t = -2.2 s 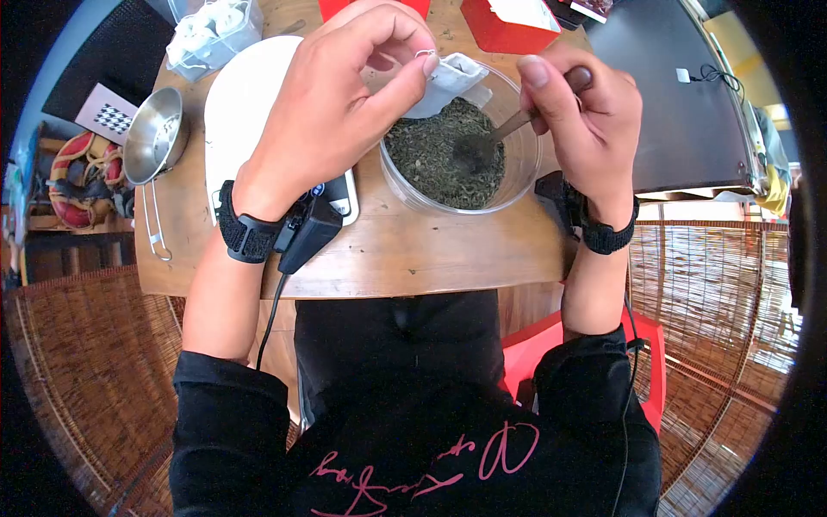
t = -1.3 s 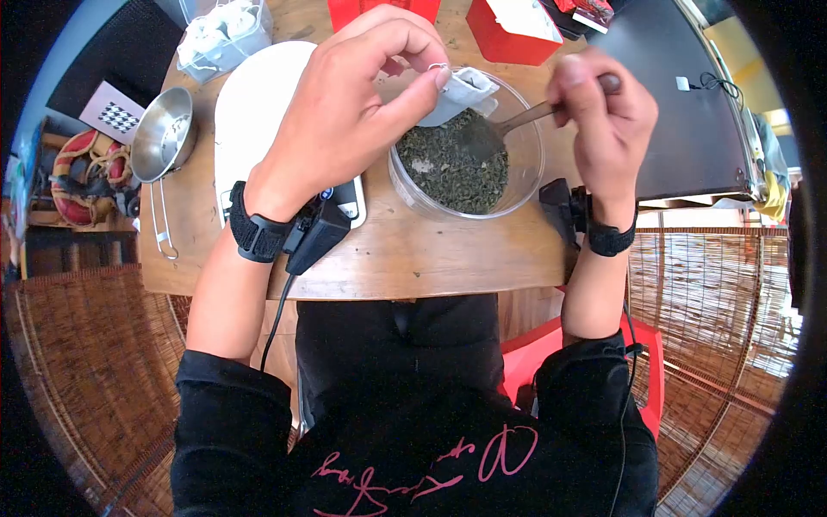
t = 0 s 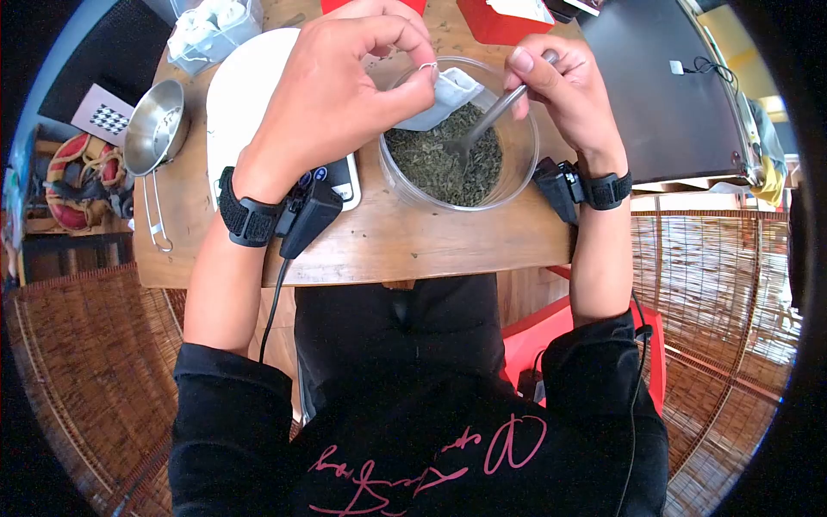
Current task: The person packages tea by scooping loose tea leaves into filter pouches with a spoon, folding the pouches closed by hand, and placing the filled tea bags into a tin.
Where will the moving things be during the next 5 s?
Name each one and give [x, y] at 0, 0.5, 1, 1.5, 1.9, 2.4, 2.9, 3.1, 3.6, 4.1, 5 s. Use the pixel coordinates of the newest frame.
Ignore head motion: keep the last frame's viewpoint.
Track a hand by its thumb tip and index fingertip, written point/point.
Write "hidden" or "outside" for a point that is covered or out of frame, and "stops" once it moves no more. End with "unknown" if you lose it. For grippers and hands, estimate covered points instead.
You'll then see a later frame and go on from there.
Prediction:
metal spoon: [488, 119] [538, 66] [550, 62] [549, 68] [550, 82] [464, 112] [495, 103] [458, 122] [473, 106] [507, 108] [482, 121]
white drawstring tea filter pouch: [442, 98] [433, 110] [435, 110] [438, 108] [442, 90] [441, 90] [446, 89] [442, 88] [459, 78] [459, 89] [436, 84]
left hand: [426, 74]/[417, 64] [421, 83]/[416, 74] [423, 87]/[418, 80] [423, 85]/[417, 78] [436, 66]/[431, 60] [431, 61]/[426, 62] [427, 61]/[423, 60] [423, 61]/[420, 57] [432, 58]/[427, 44] [435, 72]/[430, 63] [414, 59]/[408, 53]
right hand: [518, 58]/[501, 76] [600, 18]/[577, 37] [627, 18]/[595, 34] [636, 37]/[601, 43] [680, 63]/[622, 54] [497, 81]/[481, 93] [529, 50]/[510, 78] [473, 95]/[471, 95] [485, 82]/[480, 76] [537, 54]/[522, 72] [498, 76]/[482, 93]

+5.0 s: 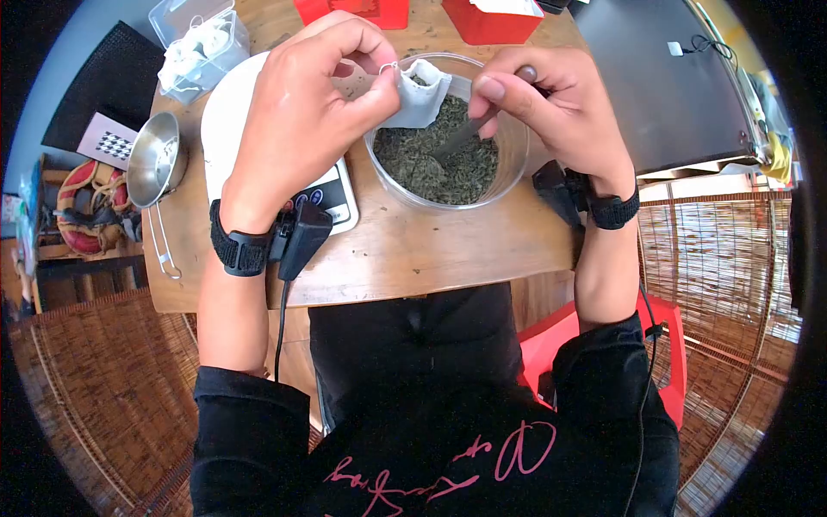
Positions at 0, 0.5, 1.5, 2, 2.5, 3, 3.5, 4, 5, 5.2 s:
metal spoon: [468, 131] [483, 103] [538, 54] [543, 62] [530, 71] [521, 74] [516, 72] [521, 85] [539, 68] [548, 66]
left hand: [392, 73]/[385, 67] [385, 75]/[381, 67] [395, 95]/[392, 86] stops
right hand: [478, 81]/[466, 101] [513, 28]/[495, 64] [643, 20]/[595, 25] [658, 39]/[606, 33] [618, 36]/[578, 40] [625, 37]/[580, 41] [631, 39]/[583, 51] [574, 12]/[556, 51] [634, 14]/[597, 46] [643, 14]/[603, 45]

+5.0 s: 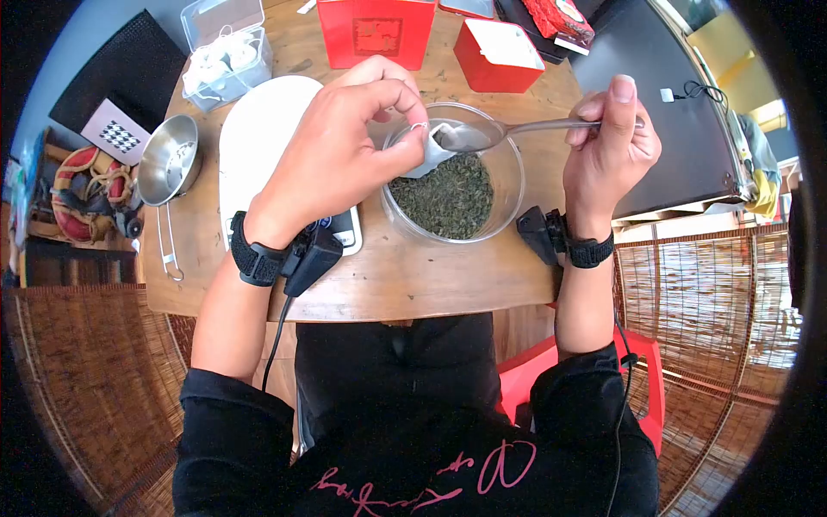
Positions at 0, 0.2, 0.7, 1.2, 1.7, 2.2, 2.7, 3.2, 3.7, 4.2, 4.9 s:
metal spoon: [536, 125] [544, 123] [543, 124] [534, 135] [499, 170] [523, 153] [520, 162] [519, 166] [512, 172] [520, 168] [512, 165]
white drawstring tea filter pouch: [434, 150] [437, 149] [440, 149] [443, 124] [445, 124] [450, 133] [461, 139] [464, 162] [456, 178] [442, 164] outside
left hand: [415, 134]/[412, 125] [415, 135]/[412, 126] [416, 136]/[414, 126] [421, 112]/[415, 107] [420, 99]/[415, 97] [426, 109]/[421, 102] [431, 115]/[429, 104] [430, 106]/[430, 102] [424, 104]/[427, 103] [412, 61]/[422, 71] outside
right hand: [623, 80]/[588, 107] [631, 80]/[593, 106] [631, 87]/[594, 107] [582, 70]/[572, 111] [463, 133]/[476, 116] [453, 141]/[470, 94] [460, 148]/[454, 108] [457, 156]/[459, 138] [453, 163]/[449, 146] [449, 170]/[450, 127] [465, 143]/[453, 130]

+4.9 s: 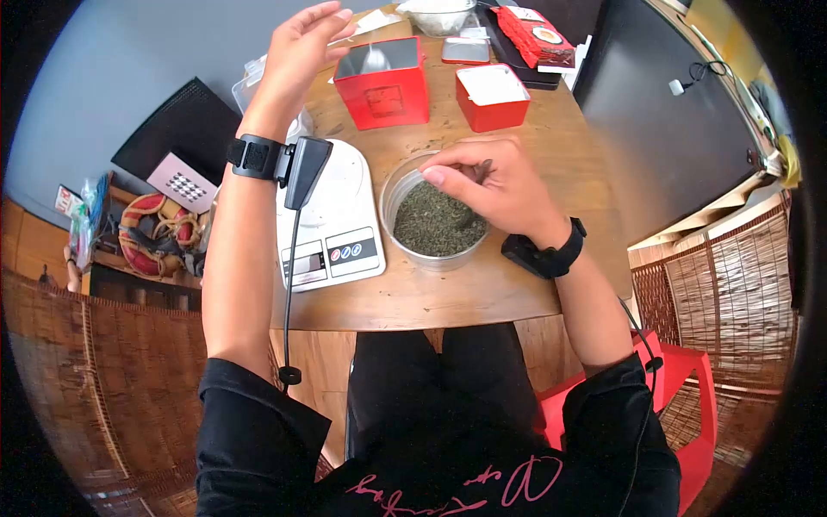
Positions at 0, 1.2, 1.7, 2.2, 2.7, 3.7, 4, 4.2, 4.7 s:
metal spoon: [476, 187] [469, 173] [472, 175] [477, 171] [486, 170] [481, 174] [477, 175] [475, 171] [482, 162]
white drawstring tea filter pouch: hidden hidden [495, 80] [495, 42] [431, 126] [414, 156] [417, 179] [427, 176] [424, 160]
left hand: [338, 10]/[341, 9] [476, 73]/[470, 67] [492, 65]/[484, 60] [497, 34]/[484, 30] [415, 107]/[415, 102] [402, 160]/[393, 163] [416, 195]/[419, 112] [417, 206]/[424, 154] [422, 187]/[407, 162]
right hand: [430, 178]/[428, 170] [429, 169]/[435, 179] [429, 169]/[440, 183] [435, 158]/[446, 181] [452, 126]/[435, 133] [432, 174]/[445, 173] [436, 173]/[440, 165] [437, 168]/[437, 164] [534, 93]/[493, 126]

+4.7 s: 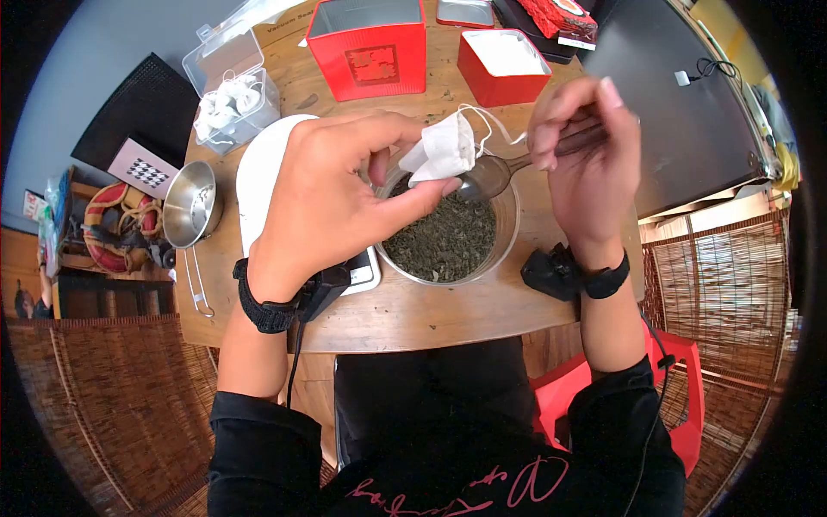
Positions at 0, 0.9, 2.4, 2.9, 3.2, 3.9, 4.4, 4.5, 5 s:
metal spoon: [527, 160] [527, 140] [495, 142] [508, 124] [511, 122] [554, 121] [577, 125] [564, 140] [473, 164]
white drawstring tea filter pouch: [441, 149] [422, 176] [415, 166] [417, 160] [419, 159] [431, 162] [430, 157] [428, 155] [424, 148]
left hand: [436, 186]/[417, 151] [449, 207]/[437, 142] [443, 187]/[444, 117] [446, 190]/[427, 129] [444, 191]/[428, 124] [443, 191]/[440, 134] [441, 192]/[434, 143] [440, 190]/[430, 144] [436, 177]/[428, 133]
right hand: [607, 81]/[547, 114] [642, 80]/[601, 101] [597, 89]/[530, 119] [596, 82]/[539, 85] [603, 81]/[546, 78] [650, 89]/[591, 80] [663, 91]/[618, 89] [643, 92]/[599, 91] [483, 146]/[491, 134]

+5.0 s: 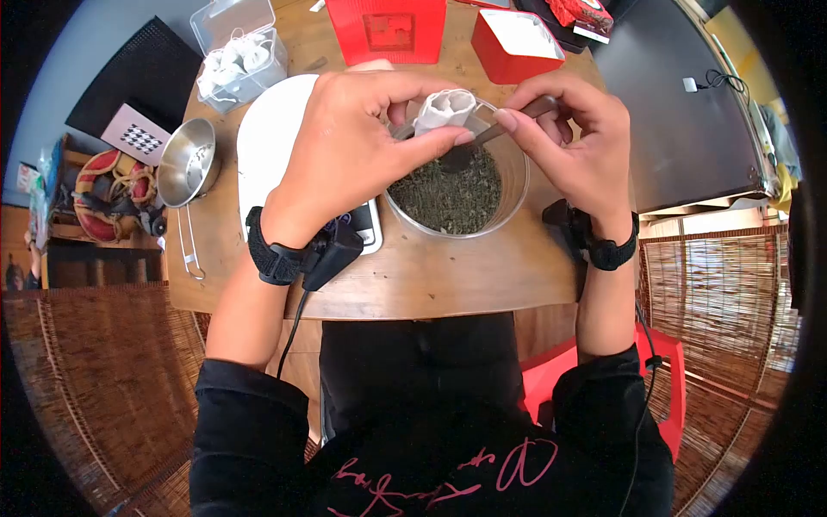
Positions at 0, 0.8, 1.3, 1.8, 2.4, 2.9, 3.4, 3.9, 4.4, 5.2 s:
metal spoon: [491, 132] [486, 147] [476, 153] [466, 159] [469, 161] [468, 160] [468, 160] [470, 157] [486, 143] [543, 89]
white drawstring tea filter pouch: [443, 112] [443, 116] [441, 122] [435, 130] [446, 137] [448, 141] [448, 146] [433, 133] [430, 134] [439, 157]
left hand: [452, 142]/[448, 98] [448, 139]/[450, 95] [447, 145]/[448, 98] [449, 148]/[463, 97] [426, 110]/[439, 78] [422, 126]/[452, 98] [413, 137]/[419, 125] [406, 134]/[409, 123] [405, 127]/[416, 117] [419, 134]/[434, 127]
right hand: [503, 116]/[511, 105] [484, 134]/[485, 126] [486, 138]/[482, 99] [485, 138]/[475, 121] [485, 140]/[475, 123] [485, 142]/[473, 126] [483, 144]/[473, 130] [480, 142]/[473, 102] [505, 97]/[499, 71] [589, 55]/[591, 42]

